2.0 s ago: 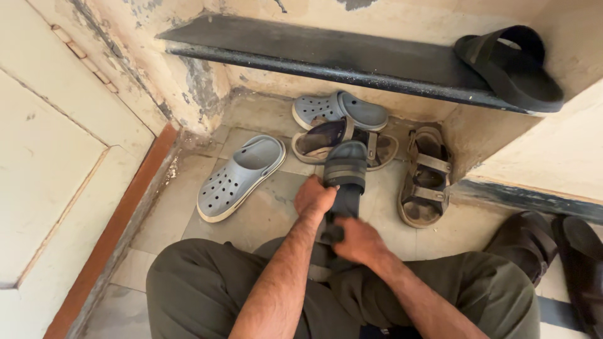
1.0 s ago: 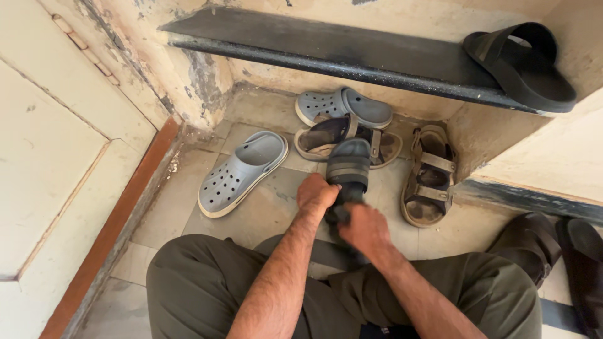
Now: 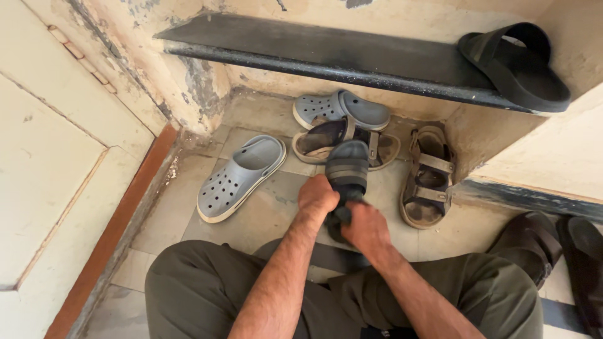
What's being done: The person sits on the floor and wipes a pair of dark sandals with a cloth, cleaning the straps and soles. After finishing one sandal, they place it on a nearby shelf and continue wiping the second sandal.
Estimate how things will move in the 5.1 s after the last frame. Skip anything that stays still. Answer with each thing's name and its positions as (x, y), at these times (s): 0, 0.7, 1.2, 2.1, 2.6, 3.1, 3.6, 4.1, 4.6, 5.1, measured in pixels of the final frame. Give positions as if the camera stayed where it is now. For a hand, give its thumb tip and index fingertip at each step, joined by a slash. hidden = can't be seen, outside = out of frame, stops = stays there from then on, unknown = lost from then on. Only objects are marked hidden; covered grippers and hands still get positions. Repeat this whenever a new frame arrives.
black slide with striped strap: (347, 185) (346, 184) (347, 185) (351, 191) (341, 194) (336, 188) (334, 183) (337, 190) (337, 188) (342, 191)
dark green cloth: (341, 213) (331, 223) (334, 228) (340, 219) (339, 221) (396, 188) (341, 195) (359, 194) (363, 191) (370, 185)
left hand: (334, 195)/(326, 189) (330, 192)/(324, 186) (328, 192)/(324, 191) (347, 195)/(336, 175) (339, 199)/(322, 191) (313, 180)/(308, 186) (330, 211)/(338, 174) (330, 217)/(328, 165) (333, 214)/(328, 169) (336, 213)/(326, 170)
right hand: (349, 227)/(348, 210) (338, 238)/(334, 213) (350, 242)/(336, 220) (339, 224)/(343, 213) (343, 230)/(345, 215) (398, 191)/(415, 164) (351, 210)/(350, 194) (365, 203)/(368, 191) (364, 198)/(367, 187) (373, 194)/(384, 181)

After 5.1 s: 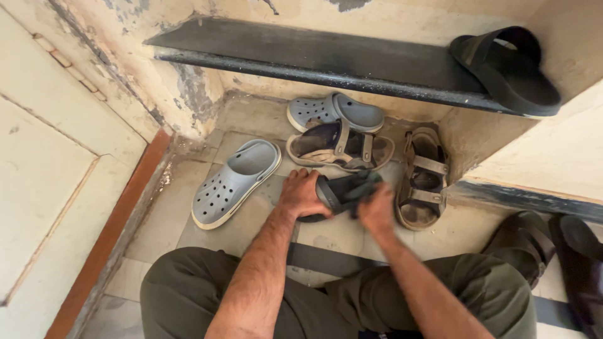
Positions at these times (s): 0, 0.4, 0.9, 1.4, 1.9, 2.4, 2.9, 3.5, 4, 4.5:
dark green cloth: (363, 188) (363, 188) (363, 185) (363, 183) (350, 184) (358, 175) (370, 183) (372, 191) (331, 209) (339, 192)
left hand: (329, 217)/(318, 174) (335, 215)/(329, 197) (334, 216)/(333, 201) (325, 227)/(326, 198) (317, 222)/(318, 177) (319, 216)/(326, 178) (315, 204)/(333, 177) (314, 201)/(331, 175) (313, 203)/(322, 170) (319, 206)/(324, 171)
right hand: (366, 197)/(377, 184) (374, 196)/(383, 182) (377, 191)/(382, 175) (379, 193)/(381, 181) (366, 199)/(363, 184) (371, 184)/(374, 170) (382, 179)/(385, 172) (377, 201)/(387, 188) (337, 218)/(343, 204) (340, 211)/(343, 189)

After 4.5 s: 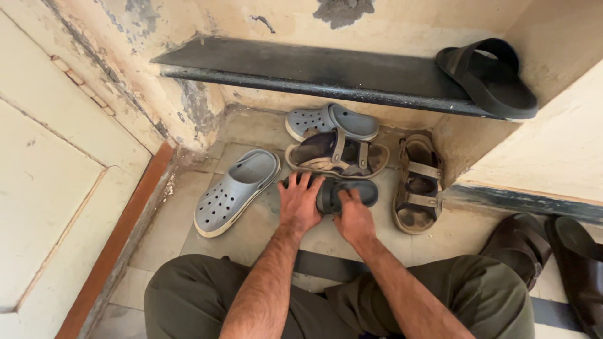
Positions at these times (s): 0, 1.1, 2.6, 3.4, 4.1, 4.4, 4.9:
black slide with striped strap: (330, 194) (330, 199) (338, 206) (339, 205) (341, 209) (340, 205) (338, 203)
dark green cloth: (337, 198) (348, 182) (342, 198) (349, 198) (368, 206) (359, 199) (356, 197)
left hand: (318, 212)/(322, 177) (331, 222)/(319, 179) (330, 234)/(329, 188) (328, 233)/(330, 189) (328, 235)/(325, 188) (340, 231)/(324, 194) (318, 179)/(310, 191)
right hand: (339, 216)/(341, 195) (360, 195)/(369, 178) (352, 212)/(353, 188) (355, 205)/(352, 183) (377, 215)/(388, 199) (365, 210)/(372, 188) (351, 212)/(362, 191)

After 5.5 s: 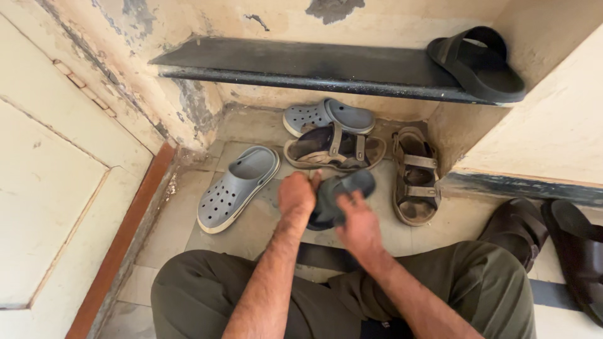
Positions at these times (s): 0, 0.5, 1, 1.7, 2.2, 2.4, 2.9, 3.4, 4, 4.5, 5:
black slide with striped strap: (334, 198) (339, 193) (347, 172) (309, 182) (331, 193) (339, 168) (438, 88) (417, 64) (418, 54) stops
dark green cloth: (332, 198) (352, 182) (372, 187) (363, 207) stops
left hand: (320, 174)/(308, 186) (320, 167)/(310, 188) (315, 164)/(314, 184) (290, 150)/(272, 167) (318, 155)/(303, 164) (319, 109)/(306, 116) (396, 117)/(378, 65) (429, 108)/(434, 72) (436, 94)/(437, 72) (428, 163)/(433, 114) (545, 258)/(551, 239)
right hand: (339, 226)/(338, 196) (358, 201)/(372, 176) (365, 204)/(383, 176) (363, 206)/(378, 159) (396, 245)/(373, 172) (394, 222)/(393, 166) (424, 130)/(497, 104) (437, 129)/(472, 94) (420, 138)/(446, 88) (491, 167)/(512, 154) (587, 253)/outside

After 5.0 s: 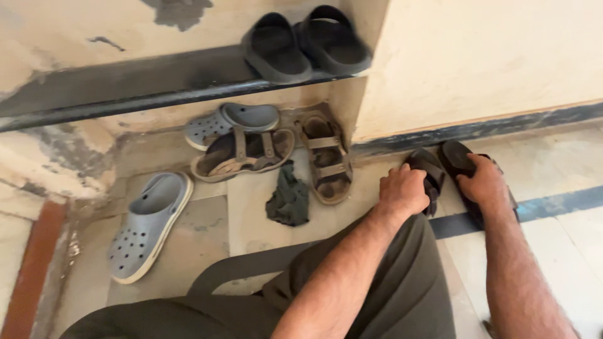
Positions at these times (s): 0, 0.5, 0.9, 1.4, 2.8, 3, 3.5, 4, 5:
dark green cloth: (288, 199) (288, 199) (288, 199) (288, 199) (288, 199) (288, 199) (280, 223) (239, 191) (254, 167)
dark brown leather sandal: (426, 181) (420, 181) (443, 148) (277, 169) (225, 215) (215, 213) (217, 217) (223, 214) (223, 222)
dark brown leather sandal: (476, 186) (475, 188) (501, 149) (352, 129) (276, 154) (264, 157) stops
left hand: (423, 194)/(424, 177) (409, 178)/(409, 174) (430, 158)/(443, 146) (259, 158)/(284, 134) (220, 199)/(221, 202) (208, 200)/(211, 205) (220, 203)/(229, 203) (208, 196)/(234, 182) (262, 250)/(261, 218)
right hand: (459, 176)/(471, 152) (456, 181)/(456, 174) (491, 167)/(493, 162) (372, 154)/(369, 144) (278, 169)/(271, 146) (270, 185)/(273, 180) (272, 218)/(262, 213) (227, 203)/(223, 190) (240, 165)/(245, 158)

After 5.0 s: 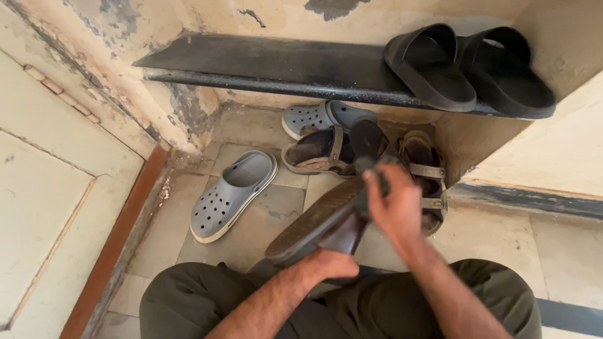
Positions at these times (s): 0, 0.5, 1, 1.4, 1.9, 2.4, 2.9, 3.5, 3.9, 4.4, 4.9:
dark green cloth: (373, 177) (353, 188) (358, 185) (370, 180) (355, 185) (362, 188) (361, 187) (345, 178) (363, 169) (371, 175) (369, 180)
dark brown leather sandal: (322, 221) (313, 218) (315, 217) (315, 224) (308, 216) (312, 233) (312, 230) (309, 209) (323, 195) (326, 221) (325, 227)
left hand: (355, 266)/(361, 232) (353, 253)/(353, 226) (365, 261)/(360, 238) (361, 269)/(342, 271) (341, 212)/(346, 198) (332, 203)/(360, 214) (309, 203)/(350, 208) (276, 181)/(331, 174) (298, 174)/(333, 164) (329, 194)/(364, 194) (338, 210)/(364, 203)
right hand: (367, 174)/(374, 167) (342, 194)/(349, 188) (340, 204)/(345, 198) (359, 179)/(366, 174) (356, 181)/(359, 175) (360, 181)/(369, 176) (349, 188)/(355, 180) (342, 197)/(347, 186) (360, 182)/(366, 173) (364, 172)/(375, 165) (360, 175)/(368, 166)

